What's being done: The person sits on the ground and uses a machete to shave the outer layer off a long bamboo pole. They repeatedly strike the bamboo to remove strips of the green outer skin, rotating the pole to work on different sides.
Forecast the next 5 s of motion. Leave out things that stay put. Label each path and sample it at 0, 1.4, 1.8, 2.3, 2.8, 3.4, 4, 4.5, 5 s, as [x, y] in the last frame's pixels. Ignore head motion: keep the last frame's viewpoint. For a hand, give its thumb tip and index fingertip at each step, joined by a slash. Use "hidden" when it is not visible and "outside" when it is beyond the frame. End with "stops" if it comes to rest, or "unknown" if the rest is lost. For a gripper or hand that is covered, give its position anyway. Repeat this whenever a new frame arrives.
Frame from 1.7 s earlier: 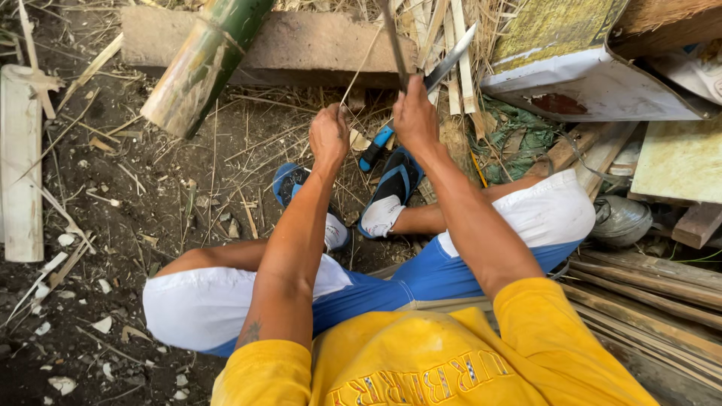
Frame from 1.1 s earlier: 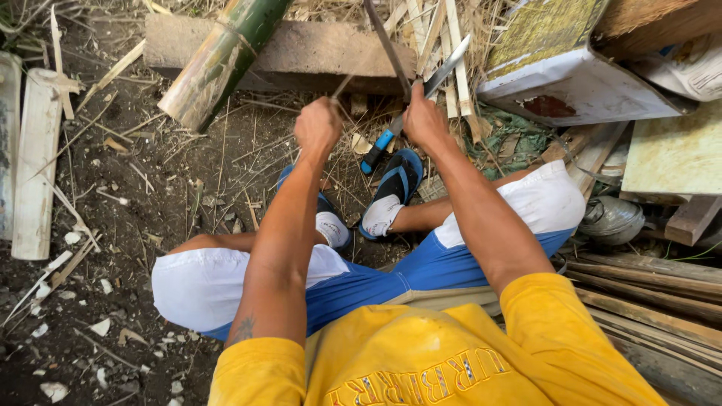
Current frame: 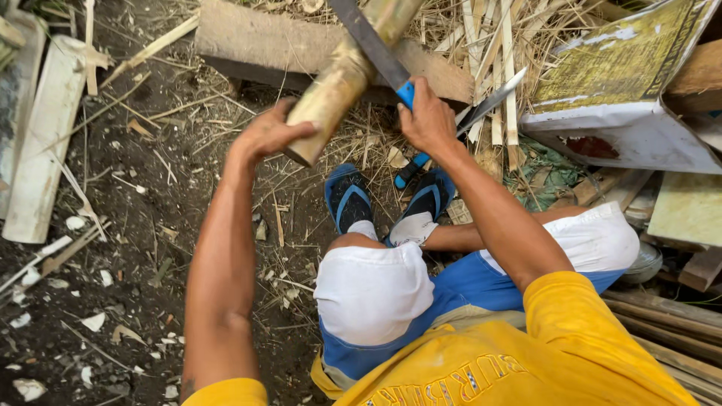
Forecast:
long green bamboo pole: [350, 70] [351, 86] [344, 102] [334, 97] [328, 100] [323, 104] [348, 99] stops
blunt-tipped machete with blue handle: [373, 45] [324, 88] [472, 36] [299, 118] [382, 68] [387, 62] [318, 108] [403, 48] [316, 130]
left hand: [316, 132]/[291, 95] [332, 169]/[315, 147] [323, 179]/[298, 141] [315, 171]/[297, 144] [315, 174]/[293, 140] [334, 176]/[289, 134] [338, 173]/[305, 137] stops
right hand: [403, 105]/[413, 84] [406, 99]/[405, 85] [479, 65]/[488, 56] [381, 130]/[378, 121] [413, 116]/[428, 102] [401, 100]/[420, 92] [385, 147]/[397, 129] [428, 88]/[437, 84] [396, 133]/[401, 126]

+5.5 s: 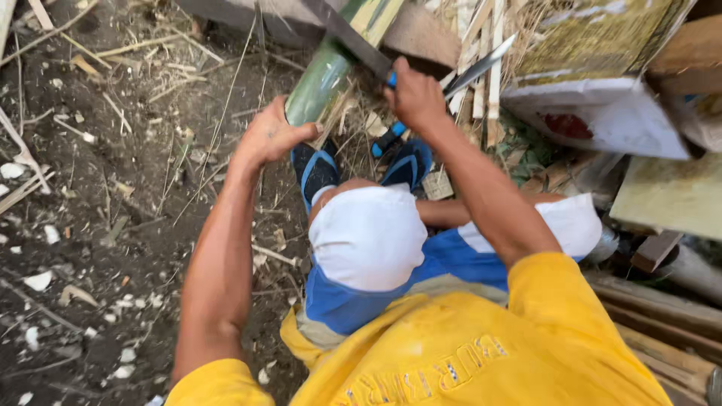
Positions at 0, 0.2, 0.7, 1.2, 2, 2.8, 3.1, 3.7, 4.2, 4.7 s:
long green bamboo pole: [338, 61] [343, 57] [340, 63] [351, 54] [348, 61] [346, 71] [354, 67] [353, 70] [352, 66] [337, 62]
blunt-tipped machete with blue handle: [352, 39] [310, 88] [352, 45] [301, 102] [370, 54] [426, 29] [363, 39] [423, 25] [361, 39] [411, 18]
left hand: [313, 136]/[293, 107] [315, 132]/[300, 109] [325, 148]/[289, 101] [325, 144]/[291, 128] [328, 152]/[290, 113] [327, 150]/[288, 104] [325, 148]/[294, 114] [332, 144]/[296, 119] [328, 139]/[294, 110] [315, 140]/[274, 95]
right hand: [385, 99]/[395, 87] [400, 98]/[404, 78] [388, 100]/[403, 86] [390, 125]/[393, 109] [412, 82]/[419, 71] [433, 61]/[444, 55] [397, 94]/[412, 80] [432, 64]/[445, 49] [394, 96]/[406, 82] [429, 60]/[442, 50]

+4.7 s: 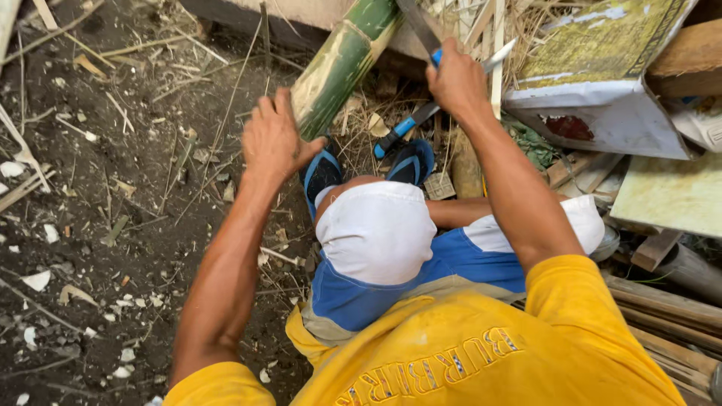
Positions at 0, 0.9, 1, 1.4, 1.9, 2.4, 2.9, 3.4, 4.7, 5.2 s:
long green bamboo pole: [344, 65] [345, 69] [355, 55] [352, 69] [355, 61] [347, 68] [343, 72] [343, 61] [353, 59] [352, 60]
blunt-tipped machete with blue handle: [417, 23] [365, 38] [316, 57] [429, 30] [327, 61] [366, 68] [392, 42] [403, 25] [394, 30] [367, 36]
left hand: [322, 142]/[282, 97] [322, 142]/[288, 114] [321, 140]/[287, 109] [325, 146]/[290, 119] [321, 143]/[295, 120] [323, 142]/[293, 112] [318, 135]/[293, 111] [319, 136]/[292, 111] [331, 139]/[296, 107] [322, 132]/[295, 104]
right hand: [434, 65]/[448, 54] [402, 95]/[414, 75] [391, 117]/[398, 97] [446, 79]/[455, 67] [398, 111]/[402, 98] [404, 101]/[409, 88] [403, 81]/[413, 70] [422, 72]/[435, 57] [427, 80]/[433, 62] [396, 100]/[402, 89]

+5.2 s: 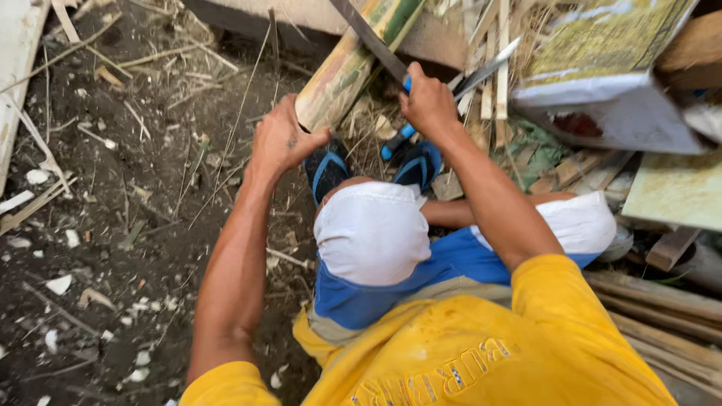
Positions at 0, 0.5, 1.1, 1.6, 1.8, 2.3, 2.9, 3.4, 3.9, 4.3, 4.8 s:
long green bamboo pole: [354, 62] [359, 64] [357, 58] [356, 63] [355, 57] [345, 54] [355, 55] [358, 60] [360, 48] [357, 51] [357, 60]
blunt-tipped machete with blue handle: [370, 38] [401, 30] [420, 37] [353, 45] [316, 81] [431, 32] [343, 36] [420, 24] [304, 59] [331, 47] [435, 30]
left hand: [325, 135]/[299, 108] [325, 139]/[298, 110] [320, 137]/[295, 113] [314, 138]/[296, 119] [312, 134]/[294, 115] [312, 141]/[284, 115] [326, 145]/[290, 123] [324, 142]/[290, 122] stops
right hand: [400, 101]/[406, 90] [425, 80]/[434, 68] [430, 80]/[434, 71] [393, 108]/[401, 95] [398, 104]/[404, 91] [431, 85]/[447, 81] [390, 98]/[399, 81] [440, 74]/[452, 59] [392, 119]/[389, 109] [398, 104]/[400, 90] [431, 83]/[443, 70]

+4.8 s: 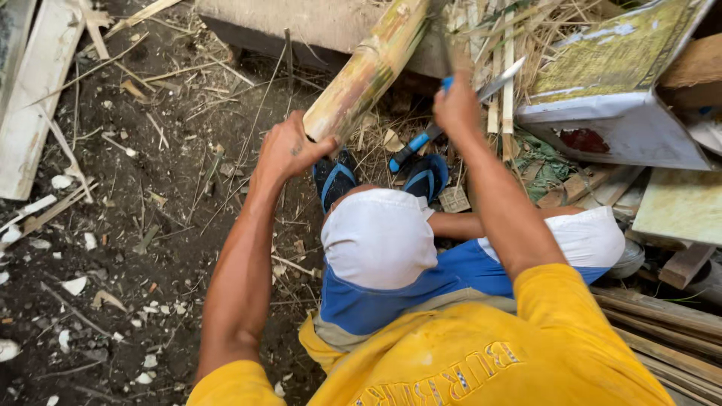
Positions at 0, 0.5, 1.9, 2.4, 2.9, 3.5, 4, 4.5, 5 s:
long green bamboo pole: [365, 70] [371, 61] [367, 67] [358, 68] [354, 73] [353, 74] [363, 73] [358, 80] [352, 83]
blunt-tipped machete with blue handle: [441, 41] [294, 99] [450, 30] [360, 42] [391, 42] [378, 45] [461, 43] [358, 63] [394, 52]
left hand: [329, 144]/[302, 127] [335, 139]/[303, 114] [335, 154]/[294, 114] [326, 143]/[295, 119] [323, 156]/[288, 127] [331, 156]/[289, 125] [336, 160]/[293, 126] [338, 158]/[297, 119] [328, 151]/[295, 119]
right hand: [438, 91]/[450, 78] [390, 121]/[390, 111] [460, 80]/[469, 50] [398, 98]/[403, 83] [424, 98]/[430, 82] [413, 97]/[421, 84] [455, 95]/[472, 86] [402, 122]/[403, 108] [416, 102]/[428, 87]

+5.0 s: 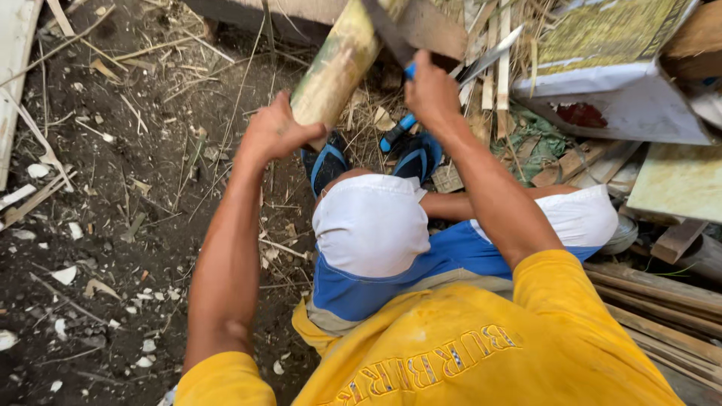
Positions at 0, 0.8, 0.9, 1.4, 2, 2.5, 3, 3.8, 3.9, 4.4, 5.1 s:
long green bamboo pole: [343, 63] [348, 61] [345, 63] [348, 63] [336, 49] [301, 81] [307, 110] [293, 132] [300, 135] [299, 137] [303, 132]
blunt-tipped machete with blue handle: [387, 30] [316, 47] [309, 54] [423, 19] [413, 24] [371, 7] [365, 6] [338, 9] [294, 58] [287, 89] [374, 7]
left hand: [320, 135]/[286, 103] [319, 133]/[289, 99] [316, 134]/[289, 105] [310, 128]/[293, 110] [360, 69]/outside [335, 91]/[297, 31] [328, 145]/[285, 95] [312, 171]/[266, 125] stops
right hand: [411, 83]/[422, 67] [399, 86]/[398, 76] [396, 89]/[396, 82] [423, 64]/[432, 50] [423, 85]/[439, 79] [401, 88]/[418, 76] [403, 84]/[422, 62] [389, 68]/[400, 55] [369, 102]/[378, 81] [377, 95]/[377, 81] [419, 48]/[423, 35]

